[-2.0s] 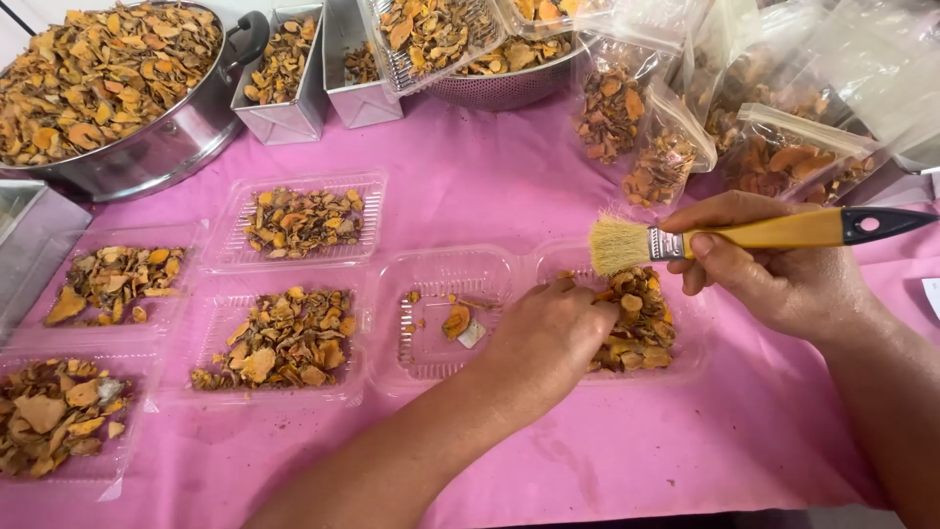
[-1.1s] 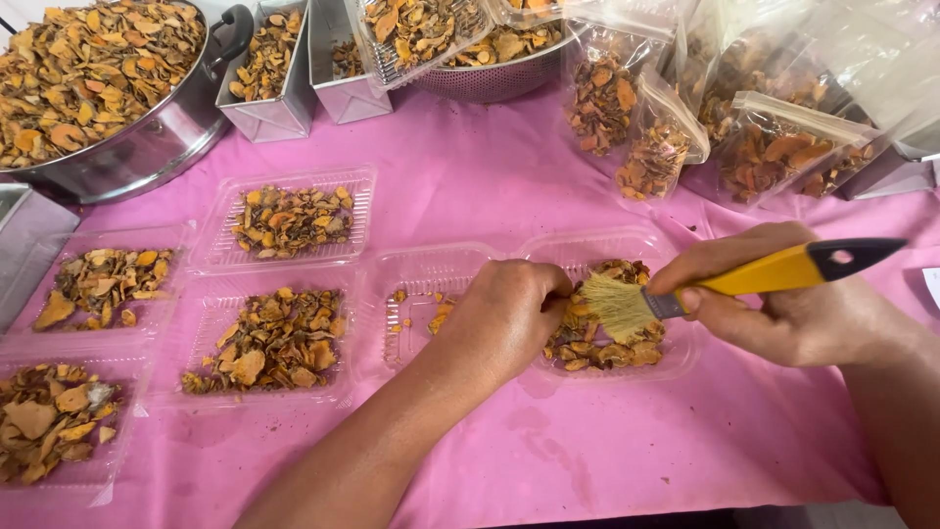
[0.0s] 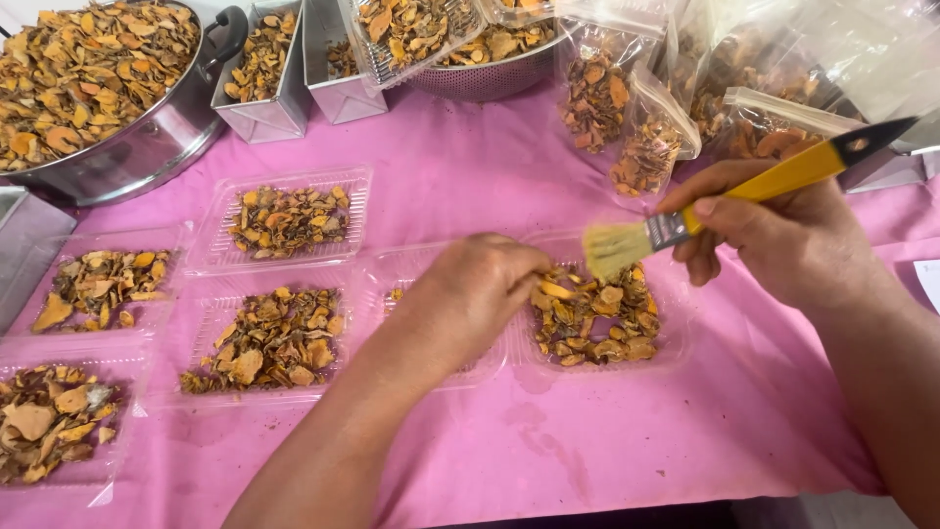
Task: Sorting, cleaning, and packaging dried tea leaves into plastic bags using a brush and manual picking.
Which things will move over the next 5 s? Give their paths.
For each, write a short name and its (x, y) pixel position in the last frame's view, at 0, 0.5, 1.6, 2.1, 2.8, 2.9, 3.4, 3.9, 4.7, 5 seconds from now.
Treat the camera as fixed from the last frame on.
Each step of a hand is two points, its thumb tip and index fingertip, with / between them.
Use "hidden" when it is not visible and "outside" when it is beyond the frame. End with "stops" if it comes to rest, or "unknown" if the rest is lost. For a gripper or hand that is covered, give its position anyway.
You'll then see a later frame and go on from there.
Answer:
yellow-handled paintbrush: (749, 193) (761, 182) (756, 221) (716, 248) (768, 200) (775, 189) (762, 202) (749, 215) (745, 217) (766, 209)
dried orange slice: hidden hidden (572, 283) (564, 275) (560, 244) (531, 261) hidden hidden hidden hidden
left hand: (542, 287)/(551, 285) (427, 303)/(438, 301) (560, 285)/(576, 279) (546, 283)/(553, 219) (540, 268)/(545, 222) (517, 273)/(526, 226) (490, 271)/(519, 253) (527, 323)/(540, 321) (531, 353)/(557, 304) (535, 279)/(577, 260)
right hand: (697, 210)/(665, 210) (703, 197)/(670, 197) (696, 243)/(658, 231) (670, 272)/(640, 252) (718, 216)/(684, 205) (723, 196)/(682, 183) (699, 210)/(667, 191) (688, 224)/(657, 204) (682, 226)/(650, 211) (696, 219)/(664, 197)

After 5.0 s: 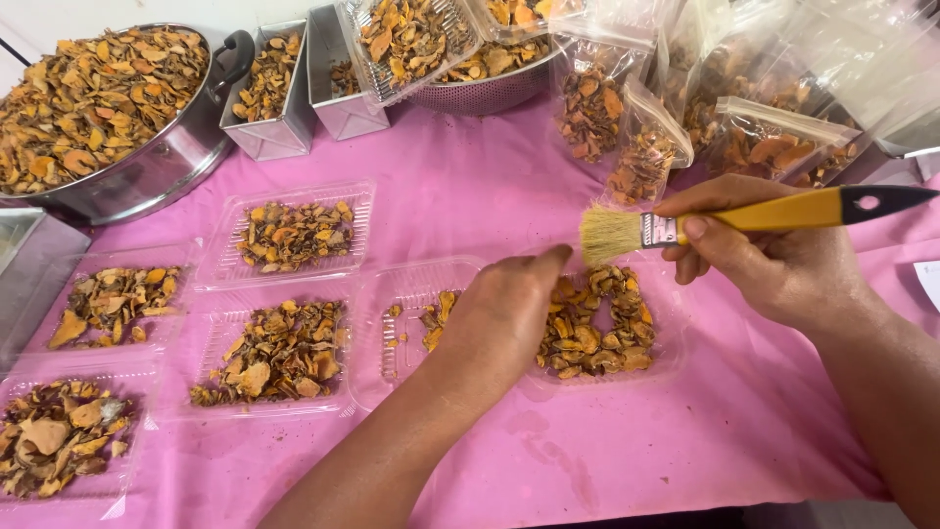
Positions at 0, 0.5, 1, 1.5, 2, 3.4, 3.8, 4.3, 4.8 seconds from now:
yellow-handled paintbrush: (756, 217) (751, 250) (727, 245) (730, 252) (720, 256) (752, 287) (720, 327) (717, 348) (753, 271)
dried orange slice: hidden (550, 266) (552, 258) (468, 288) hidden hidden hidden hidden hidden
dried orange slice: hidden hidden hidden hidden hidden (567, 285) (564, 275) (561, 262) (565, 269)
left hand: (534, 289)/(575, 270) (536, 264)/(526, 216) (541, 256)/(530, 214) (447, 281)/(462, 239) (582, 346)/(597, 330) (566, 291)/(573, 270) (560, 280)/(572, 254) (561, 267)/(561, 244) (561, 277)/(562, 236)
right hand: (689, 228)/(657, 207) (687, 251)/(659, 230) (673, 253)/(644, 233) (670, 267)/(641, 241) (663, 264)/(634, 239) (690, 287)/(665, 268) (665, 313)/(632, 307) (650, 351)/(617, 343) (712, 285)/(672, 271)

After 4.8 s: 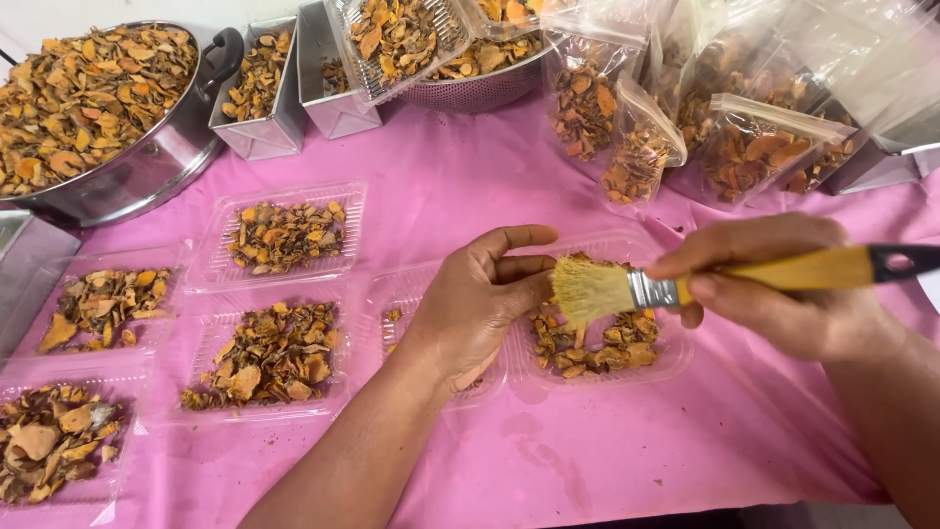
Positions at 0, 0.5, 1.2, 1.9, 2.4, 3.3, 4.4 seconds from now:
yellow-handled paintbrush: (749, 276) (714, 258) (706, 265) (747, 266) (737, 301) (739, 275) (738, 276)
left hand: (556, 281)/(557, 240) (426, 343)/(464, 309) (568, 353)/(596, 323) (566, 325)/(575, 290) (560, 290)/(565, 277) (421, 314)/(458, 304) (585, 340)/(610, 338)
right hand: (708, 290)/(667, 276) (657, 272)/(629, 258) (651, 273)/(624, 253) (706, 261)/(678, 245) (675, 312)/(646, 298) (673, 283)/(643, 261) (672, 276)/(645, 256)

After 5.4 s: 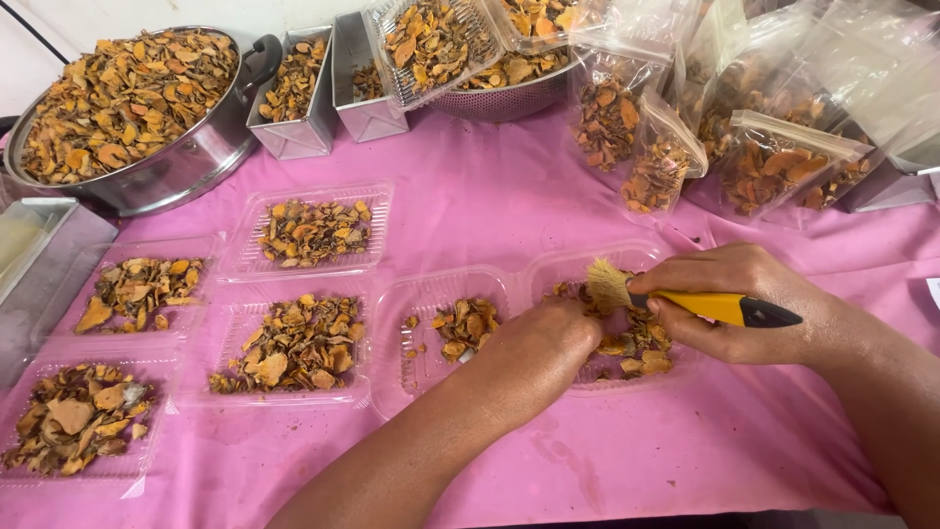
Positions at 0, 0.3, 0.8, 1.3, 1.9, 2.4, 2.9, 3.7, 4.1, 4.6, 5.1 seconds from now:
yellow-handled paintbrush: (693, 301) (694, 302) (692, 304) (700, 301) (743, 345) (726, 317) (773, 276) (750, 275) (749, 270) (757, 270) (759, 272)
dried orange slice: hidden hidden hidden hidden hidden (569, 285) (572, 261) hidden hidden hidden hidden
dried orange slice: hidden hidden hidden hidden hidden hidden hidden hidden hidden (588, 296) (567, 276)
left hand: (578, 353)/(591, 356) (589, 353)/(596, 352) (577, 353)/(604, 347) (574, 354)/(571, 364) (537, 325)/(557, 334) (569, 305)/(580, 290) (568, 287)/(574, 279) (470, 292)/(483, 304) (608, 364)/(625, 362) (571, 302)/(613, 268) (566, 274)/(567, 237)
right hand: (653, 312)/(628, 287) (653, 313)/(629, 286) (654, 314)/(630, 288) (657, 311)/(631, 284) (676, 344)/(644, 327) (683, 312)/(651, 304) (717, 274)/(692, 251) (687, 281)/(663, 257) (683, 269)/(664, 246) (691, 263)/(669, 244) (698, 266)/(670, 248)

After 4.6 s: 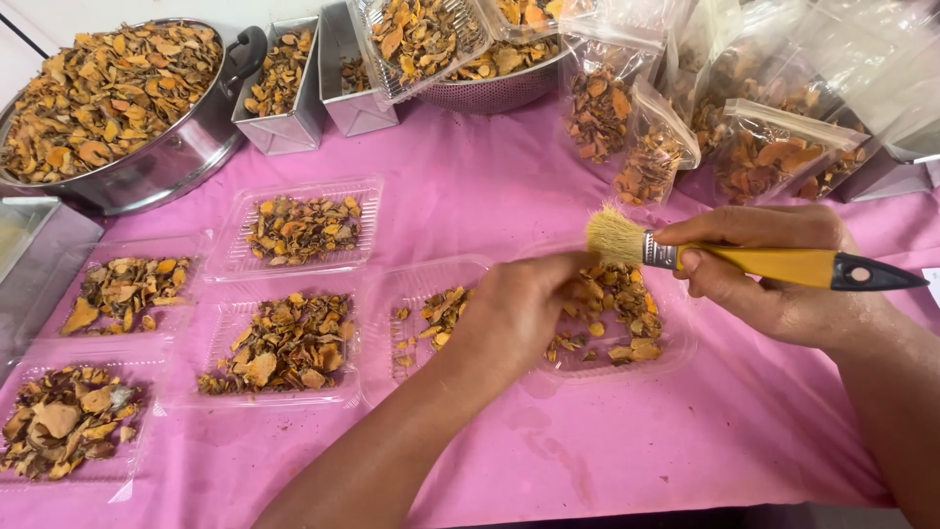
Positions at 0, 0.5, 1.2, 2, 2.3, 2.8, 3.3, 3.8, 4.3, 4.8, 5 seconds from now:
yellow-handled paintbrush: (752, 260) (754, 262) (744, 256) (750, 240) (745, 239) (745, 236) (725, 314) (768, 305) (788, 250) (754, 284) (778, 269)
dried orange slice: (582, 288) (560, 269) hidden hidden hidden hidden hidden hidden hidden hidden hidden
left hand: (565, 295)/(607, 260) (559, 266)/(560, 228) (453, 292)/(447, 279) (611, 308)/(605, 309) (581, 316)/(581, 315) (575, 268)/(584, 284) (558, 266)/(560, 247) (559, 270)/(563, 249) (555, 281)/(566, 262) (570, 284)/(570, 263) (558, 274)/(558, 252)
right hand: (684, 253)/(662, 234) (692, 257)/(664, 238) (681, 251)/(661, 232) (695, 229)/(675, 211) (694, 227)/(674, 210) (691, 225)/(672, 208) (662, 319)/(635, 305) (697, 315)/(661, 299) (735, 243)/(707, 222) (704, 288)/(667, 267) (730, 272)/(703, 252)

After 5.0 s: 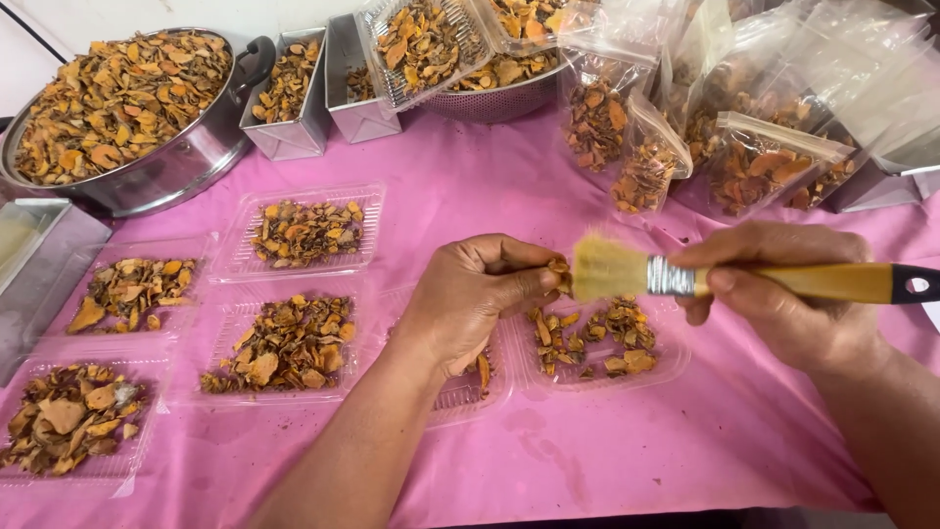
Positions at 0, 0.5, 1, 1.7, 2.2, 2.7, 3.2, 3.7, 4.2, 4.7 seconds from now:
yellow-handled paintbrush: (764, 281) (757, 268) (683, 282) (689, 273) (685, 276) (685, 275) (734, 291) (718, 294) (757, 284) (723, 310)
left hand: (554, 282)/(554, 261) (481, 305)/(489, 301) (407, 323)/(435, 318) (609, 350)/(628, 354) (600, 353)/(608, 362) (585, 356)/(592, 369) (575, 294)/(578, 274) (554, 282)/(557, 269) stops
right hand: (718, 283)/(693, 263) (690, 271)/(665, 250) (648, 287)/(624, 270) (656, 274)/(629, 255) (651, 275)/(627, 257) (649, 275)/(626, 257) (684, 289)/(655, 272) (663, 305)/(634, 294) (709, 296)/(677, 282) (672, 326)/(638, 311)

